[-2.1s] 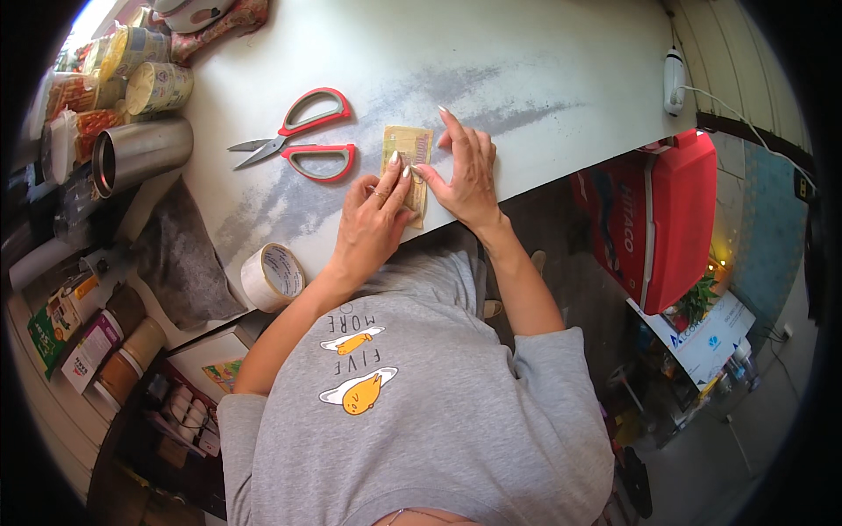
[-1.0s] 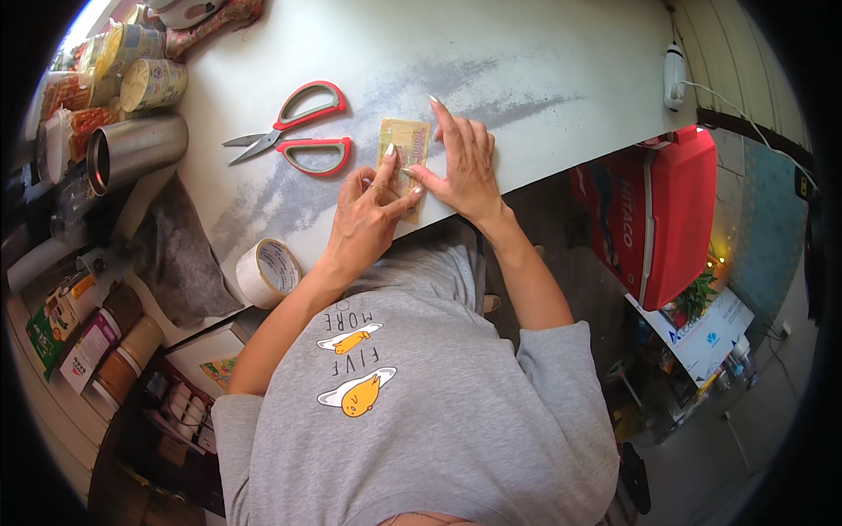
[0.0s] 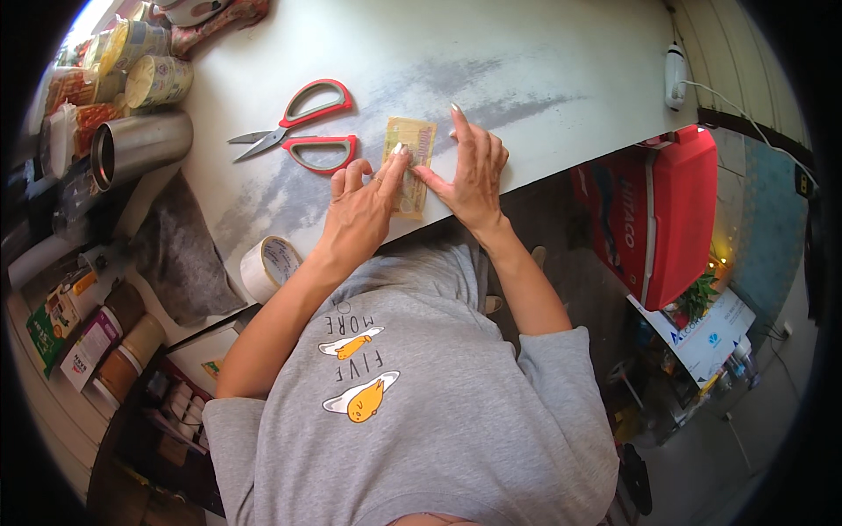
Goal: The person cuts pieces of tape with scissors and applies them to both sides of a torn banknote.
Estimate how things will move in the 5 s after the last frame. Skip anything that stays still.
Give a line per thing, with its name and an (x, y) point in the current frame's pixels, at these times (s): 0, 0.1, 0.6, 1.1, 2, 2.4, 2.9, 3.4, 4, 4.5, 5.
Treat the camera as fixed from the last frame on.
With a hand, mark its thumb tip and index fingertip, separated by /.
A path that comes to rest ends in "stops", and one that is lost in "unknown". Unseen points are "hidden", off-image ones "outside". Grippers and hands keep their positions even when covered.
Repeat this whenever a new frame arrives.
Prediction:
left hand: (382, 200)/(407, 156) (376, 197)/(403, 156) (386, 180)/(405, 152) (383, 180)/(403, 152) (399, 180)/(404, 154) (400, 181)/(404, 155) (400, 181)/(404, 155) (396, 182)/(403, 154) (395, 178)/(407, 154) (392, 188)/(408, 166) (386, 216)/(390, 190)
right hand: (417, 172)/(456, 111) (416, 171)/(457, 112) (416, 170)/(458, 113) (417, 171)/(459, 112) (429, 165)/(429, 171) (425, 167)/(431, 173) (421, 170)/(434, 175) (422, 170)/(464, 159) (430, 165)/(459, 153) (428, 160)/(456, 146) (433, 156)/(451, 141)

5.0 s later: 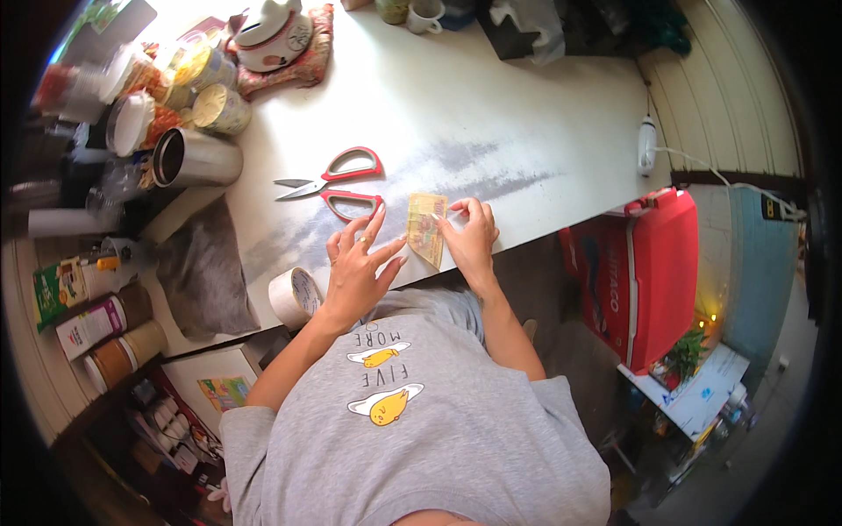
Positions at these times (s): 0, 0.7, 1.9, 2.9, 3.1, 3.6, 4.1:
roll of clear tape: (295, 296) (299, 296) (300, 279) (293, 280) (311, 280) (324, 295) (333, 281)
left hand: (399, 264)/(405, 243) (319, 309)/(287, 288) (309, 281)/(299, 267) (316, 279)/(299, 252) (322, 274)/(307, 247) (323, 269)/(319, 247) (327, 262)/(320, 233)
right hand: (439, 222)/(455, 211) (314, 274)/(314, 256) (289, 249)/(295, 243) (290, 261)/(286, 255) (297, 245)/(293, 242) (281, 247)/(275, 250) (283, 237)/(284, 229)

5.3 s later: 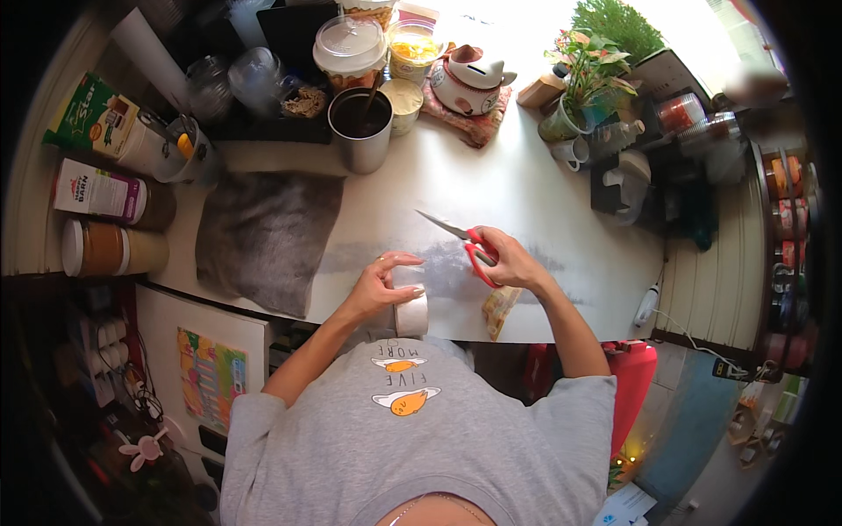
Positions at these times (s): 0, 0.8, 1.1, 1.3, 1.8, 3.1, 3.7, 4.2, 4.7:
red-handled scissors: (471, 242) (454, 248) (447, 246) (450, 240) (452, 243) (445, 252) (445, 253) (480, 247) (465, 264)
right hand: (471, 274)/(478, 246) (470, 295)/(464, 241) (466, 293)/(460, 239) (468, 286)/(462, 232) (470, 289)/(460, 235) (458, 293)/(460, 247) (454, 287)/(467, 252) (485, 282)/(491, 245) (506, 245)/(468, 299)

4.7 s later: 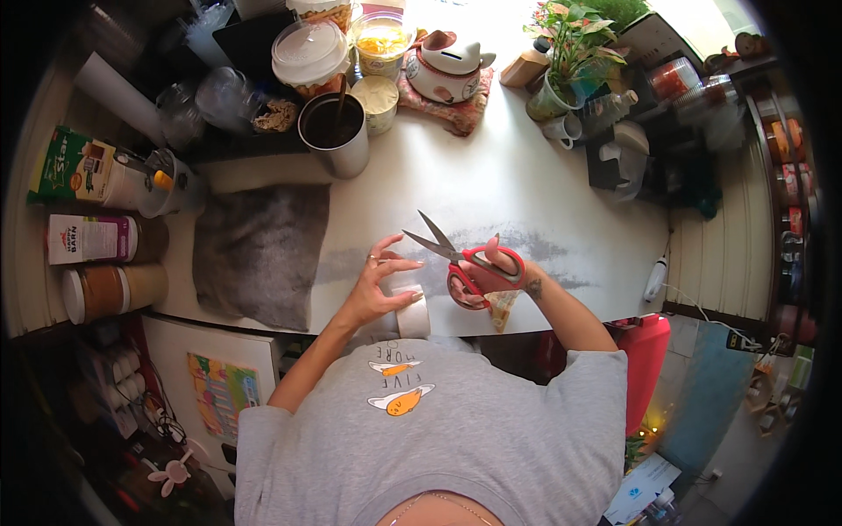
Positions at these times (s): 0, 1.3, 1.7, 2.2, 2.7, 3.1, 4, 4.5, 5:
red-handled scissors: (462, 260) (439, 242) (439, 242) (439, 242) (443, 242) (459, 248) (455, 261) stops
right hand: (502, 237)/(469, 295) (413, 220)/(419, 216) (427, 206)/(435, 204) (446, 194)/(453, 190) (466, 262)/(461, 237) (479, 275)/(470, 245) (471, 299)/(448, 254) (468, 299)/(446, 254) (469, 297)/(453, 256)

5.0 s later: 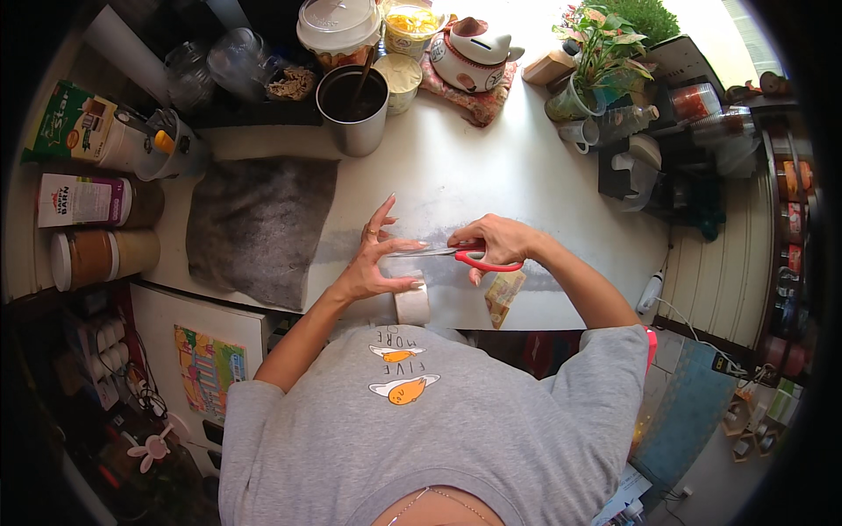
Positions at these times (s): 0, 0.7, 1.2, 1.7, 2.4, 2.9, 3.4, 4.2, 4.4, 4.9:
yellowish banknote: (501, 295) (501, 295) (501, 295) (501, 295) (504, 291) (496, 291) (488, 288) (497, 295) (496, 296) (538, 293)
red-handled scissors: (455, 251) (458, 248) (467, 220) (464, 211) stops
roll of clear tape: (412, 302) (410, 302) (410, 299) (415, 303) (398, 261) stops
left hand: (414, 288)/(421, 251) (414, 290)/(421, 250) (412, 283)/(415, 235) (448, 291)/(463, 244) (476, 317)/(489, 302) (468, 328)/(483, 309) (458, 333)/(483, 311) (470, 301)/(484, 294) (471, 299)/(484, 292) (513, 300)/(513, 296)
right hand: (472, 290)/(458, 247) (470, 286)/(462, 244) (478, 234)/(468, 206) (467, 246)/(473, 243) (514, 294)/(509, 296) (498, 295)/(498, 300) (492, 287)/(495, 292) (491, 306)/(531, 269) (491, 308)/(532, 274) (533, 298)/(564, 271)

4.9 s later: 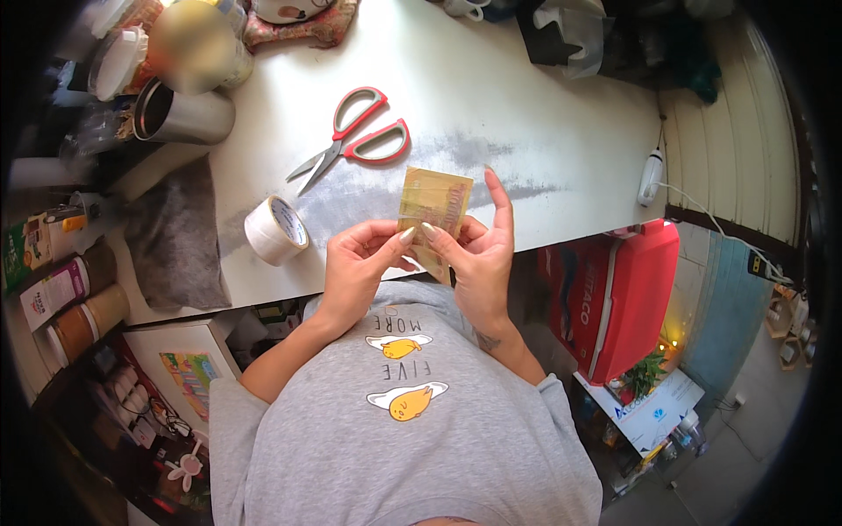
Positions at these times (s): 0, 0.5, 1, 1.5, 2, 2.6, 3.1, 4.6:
yellowish banknote: (432, 220) (437, 244) (429, 217) (412, 222) (412, 222) stops
left hand: (407, 237)/(413, 230) (401, 249)/(412, 239) (401, 227)/(395, 186) (392, 240)/(407, 224) (398, 244)/(407, 229) (403, 245)/(418, 228) stops
right hand: (434, 227)/(487, 175) (439, 239)/(497, 155) (433, 210)/(476, 165) (439, 214)/(472, 176) (440, 215)/(461, 170) (440, 211)/(457, 165) (435, 193)/(435, 178) (431, 195)/(419, 185)

